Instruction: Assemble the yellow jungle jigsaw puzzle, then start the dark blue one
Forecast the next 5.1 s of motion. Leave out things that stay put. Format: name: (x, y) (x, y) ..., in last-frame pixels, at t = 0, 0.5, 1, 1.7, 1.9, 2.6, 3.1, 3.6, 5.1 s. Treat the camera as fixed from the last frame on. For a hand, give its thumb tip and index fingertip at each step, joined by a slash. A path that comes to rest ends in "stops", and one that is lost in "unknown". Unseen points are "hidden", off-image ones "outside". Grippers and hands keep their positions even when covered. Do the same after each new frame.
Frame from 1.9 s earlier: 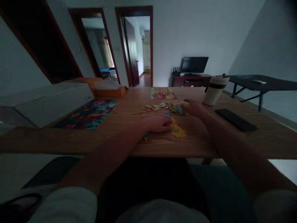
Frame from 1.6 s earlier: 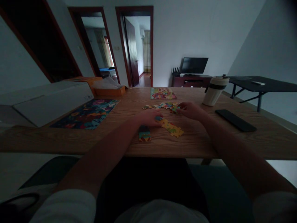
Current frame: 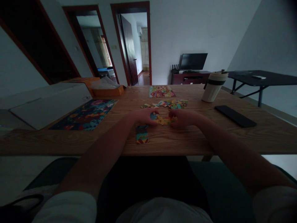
yellow jigsaw section: (163, 121) (167, 120) (171, 115) (161, 123) (161, 123) (163, 117) (164, 118) (166, 114) (160, 115)
teal and orange jigsaw section: (142, 135) (142, 135) (142, 135) (142, 135) (142, 135) (151, 129) (153, 127) (157, 128) (168, 123)
left hand: (156, 126)/(159, 115) (165, 128)/(168, 119) (161, 128)/(164, 114) (155, 127)/(157, 122) (151, 127)/(151, 121) (151, 126)/(143, 123) (152, 123)/(143, 123) (152, 121)/(149, 121) (160, 113)/(159, 113)
right hand: (173, 125)/(170, 119) (170, 126)/(168, 118) (169, 119)/(171, 113) (166, 126)/(164, 120) (166, 127)/(163, 121) (167, 122)/(167, 112) (168, 122)/(167, 113) (168, 120)/(170, 111) (174, 125)/(173, 121)

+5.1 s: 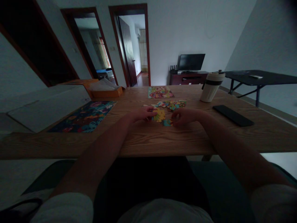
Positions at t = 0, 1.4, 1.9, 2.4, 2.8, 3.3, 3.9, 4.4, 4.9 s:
yellow jigsaw section: (159, 115) (162, 122) (160, 118) (155, 116) (155, 116) (155, 116) (153, 114) stops
pile of colorful jigsaw pieces: (167, 105) (166, 107) (163, 109) stops
left hand: (158, 114)/(158, 113) (161, 118)/(160, 113) (161, 125)/(161, 114) (150, 118)/(157, 113) (152, 120)/(157, 114) (150, 119)/(157, 113) (150, 115)/(149, 111) (120, 136)/(120, 131) (120, 135)/(118, 132)

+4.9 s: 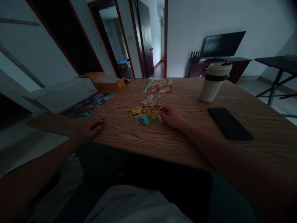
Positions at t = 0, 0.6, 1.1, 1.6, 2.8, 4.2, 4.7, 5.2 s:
teal and orange jigsaw section: (144, 120) (144, 120) (144, 120) (143, 115) hidden (138, 114) (129, 110) (117, 105)
pile of colorful jigsaw pieces: (150, 107) (150, 107) (150, 107) (151, 106) (153, 110) (148, 109) (147, 108) (136, 110)
left hand: (102, 126)/(106, 123) (104, 126)/(106, 123) (118, 127)/(123, 122) (148, 120)/(152, 108) (148, 124)/(153, 112) (138, 116)/(143, 109) (140, 114)/(144, 108) (136, 104)/(141, 106)
right hand: (160, 113)/(159, 114) (172, 107)/(171, 107) (156, 129)/(155, 118) (152, 100)/(153, 102) (165, 117)/(165, 110) (153, 119)/(153, 111) (154, 112)/(153, 111) (132, 113)/(133, 109)

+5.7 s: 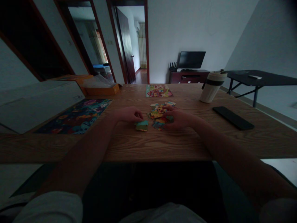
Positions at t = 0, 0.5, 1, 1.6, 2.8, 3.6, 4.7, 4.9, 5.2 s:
pile of colorful jigsaw pieces: (160, 111) (160, 111) (160, 111) (160, 111) (160, 111) (164, 113) (154, 112) (155, 110) (161, 110)
blue and orange jigsaw piece: (157, 125) (157, 125) (158, 124) (134, 118) hidden hidden (133, 119) stops
left hand: (143, 122)/(143, 122) (146, 120)/(145, 120) (154, 130)/(159, 119) (134, 122)/(135, 112) (150, 124)/(151, 119) (154, 126)/(156, 115) (148, 108)/(149, 107) (147, 113)/(148, 107) (143, 114)/(144, 106)
right hand: (164, 128)/(162, 120) (163, 129)/(163, 125) (163, 129)/(160, 123) (159, 126)/(156, 117) (164, 124)/(160, 122) (167, 109)/(169, 106) (158, 111)/(156, 112) (155, 120)/(152, 119) (158, 126)/(156, 122)

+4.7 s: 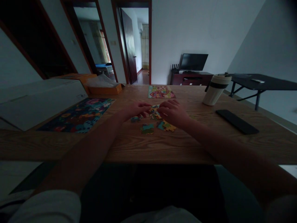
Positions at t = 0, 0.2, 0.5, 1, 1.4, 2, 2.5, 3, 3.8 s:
teal and orange jigsaw section: (148, 129) (148, 129) (148, 129) (148, 129) (148, 129) (148, 129) (141, 130) (139, 130) (142, 130)
pile of colorful jigsaw pieces: (158, 113) (160, 111) (166, 111) stops
teal jigsaw piece: (161, 126) (161, 126) (160, 125) (162, 127) (161, 122) (161, 116) (150, 127) stops
left hand: (151, 109)/(152, 108) (149, 113)/(150, 108) (145, 115)/(147, 107) (144, 113)/(145, 109) (150, 112)/(146, 109) (157, 118)/(159, 113) (139, 124)/(143, 123) (139, 129)/(140, 124) (141, 129)/(146, 126)
right hand: (161, 112)/(158, 113) (158, 121)/(154, 120) (160, 128)/(158, 124) (164, 131)/(161, 126) (164, 125)/(161, 118) (163, 117)/(161, 115) (157, 127)/(154, 124) (156, 133)/(152, 134) (157, 134)/(152, 136)

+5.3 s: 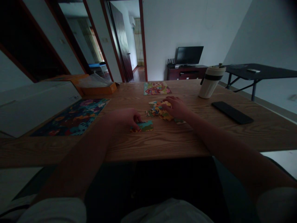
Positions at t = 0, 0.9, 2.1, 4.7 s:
blue and orange jigsaw piece: hidden (133, 115) (139, 118) (139, 120)
left hand: (138, 131)/(140, 128) (132, 120)/(132, 114) (137, 121)/(139, 118) (138, 120)/(138, 114)
right hand: (162, 105)/(162, 102) (161, 117)/(159, 110) (161, 117)/(159, 111) (164, 116)/(162, 113)

